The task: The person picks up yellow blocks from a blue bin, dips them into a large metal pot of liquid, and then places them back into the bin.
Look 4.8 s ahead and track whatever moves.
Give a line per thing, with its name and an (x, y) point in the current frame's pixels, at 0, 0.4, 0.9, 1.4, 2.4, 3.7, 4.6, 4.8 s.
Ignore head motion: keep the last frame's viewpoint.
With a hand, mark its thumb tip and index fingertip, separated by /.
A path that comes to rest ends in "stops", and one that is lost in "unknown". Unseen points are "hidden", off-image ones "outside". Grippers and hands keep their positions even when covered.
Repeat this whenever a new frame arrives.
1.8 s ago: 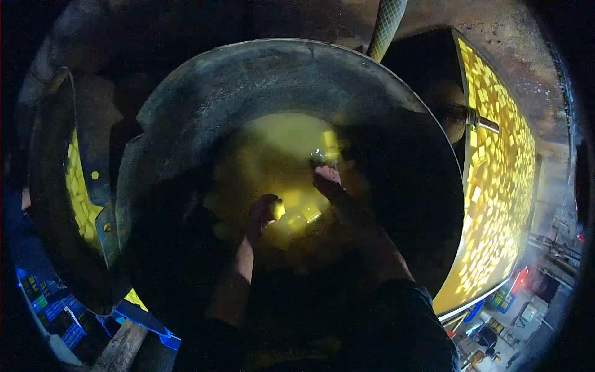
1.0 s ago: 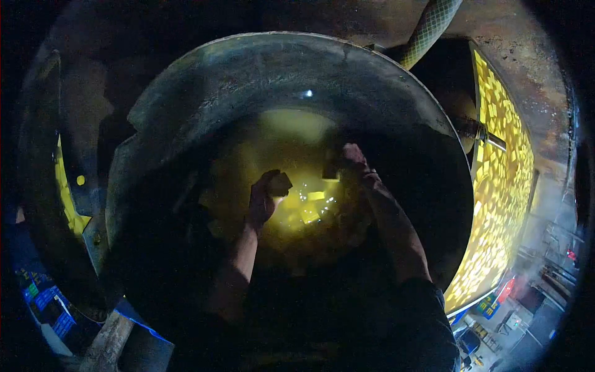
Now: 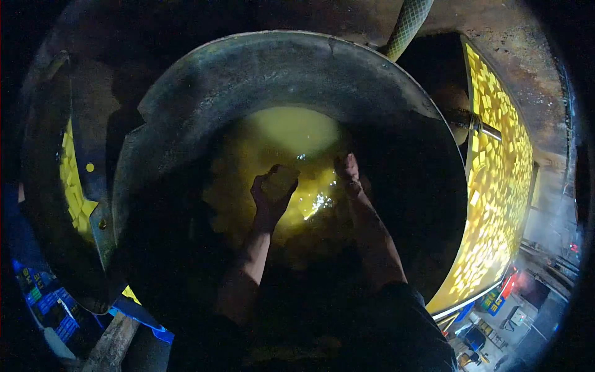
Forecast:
stack of yellow tofu blocks: (279, 181) (266, 163) (112, 324) (110, 331) (158, 312) hidden hidden hidden
small handful of yellow tofu blocks: hidden hidden (291, 203) (120, 359) hidden hidden hidden hidden
left hand: (269, 174)/(281, 166) (247, 154)/(264, 141) (85, 322)/(75, 289) (108, 336)/(103, 324) (140, 306)/(147, 302) (167, 306)/(151, 284) (263, 231)/(261, 222) (266, 238)/(266, 233)
right hand: (337, 155)/(344, 150) (330, 162)/(332, 157) (285, 195)/(279, 189) (125, 364)/(116, 355) (153, 307)/(155, 304) (429, 273)/(444, 263) (323, 221)/(326, 210) (314, 227)/(318, 217)

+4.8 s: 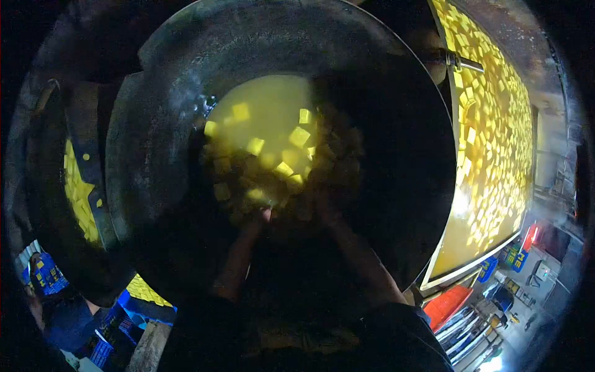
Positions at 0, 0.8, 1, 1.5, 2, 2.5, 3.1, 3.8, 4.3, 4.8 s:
stack of yellow tofu blocks: hidden (291, 127) (284, 141) (287, 146) (253, 147) (178, 113) (99, 322) (140, 327) (154, 304) hidden
small handful of yellow tofu blocks: hidden hidden hidden hidden hidden hidden (215, 208) (139, 343) (144, 307) hidden
left hand: (268, 213)/(268, 208) (294, 141)/(289, 120) (294, 148)/(290, 132) (287, 145)/(283, 134) (255, 146)/(251, 137) (154, 112)/(175, 90) (93, 331)/(81, 307) (135, 328)/(130, 318) (141, 305)/(144, 294) (160, 285)/(166, 283)
right hand: (314, 193)/(317, 183) (305, 119)/(303, 115) (303, 126)/(300, 120) (303, 141)/(299, 134) (264, 136)/(261, 128) (228, 156)/(231, 148) (222, 210)/(220, 198) (140, 346)/(128, 334) (142, 311)/(146, 303) (136, 317)/(130, 301)

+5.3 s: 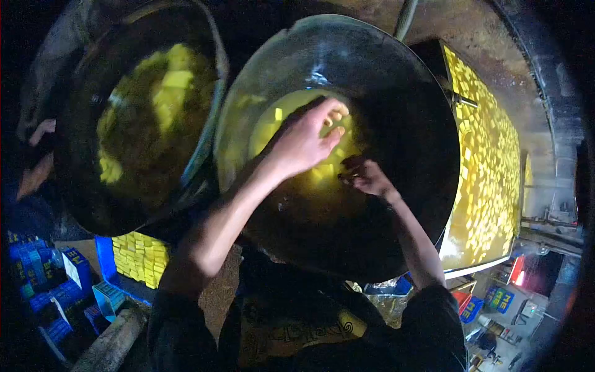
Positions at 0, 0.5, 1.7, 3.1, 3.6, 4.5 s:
stack of yellow tofu blocks: hidden hidden (323, 109) (326, 134) (349, 53) (156, 289)
left hand: (332, 137)/(334, 119) (282, 186)/(282, 182) (327, 111)/(327, 103) (321, 125)/(328, 124) (328, 33)/(351, 31) (144, 276)/(148, 265)
right hand: (347, 176)/(342, 164) (313, 175)/(312, 165) (345, 125)/(350, 125) (342, 140)/(347, 132) (343, 131)/(338, 126) (149, 300)/(139, 276)

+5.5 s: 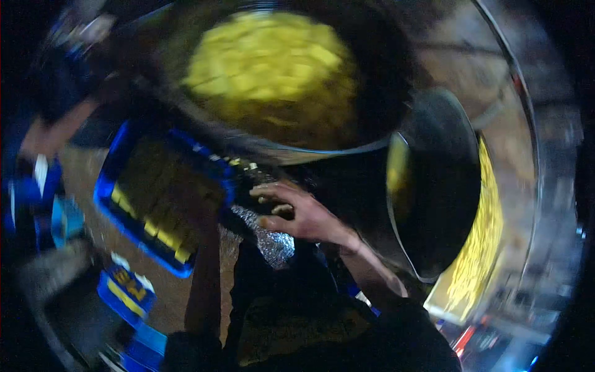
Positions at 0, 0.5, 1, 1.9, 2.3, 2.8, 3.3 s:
stack of yellow tofu blocks: hidden hidden hidden hidden (393, 173) (393, 177) (401, 161)
left hand: (197, 183)/(186, 178) (423, 190)/(426, 184) (372, 206)/(371, 201) (390, 180)/(386, 172) (395, 173)/(395, 172) (391, 170)/(397, 175) (397, 150)/(403, 153)
right hand: (266, 221)/(262, 188) (413, 208)/(414, 202) (378, 212)/(379, 210) (402, 168)/(402, 166) (423, 179)/(412, 174) (395, 184)/(396, 177) (397, 183)/(399, 179)

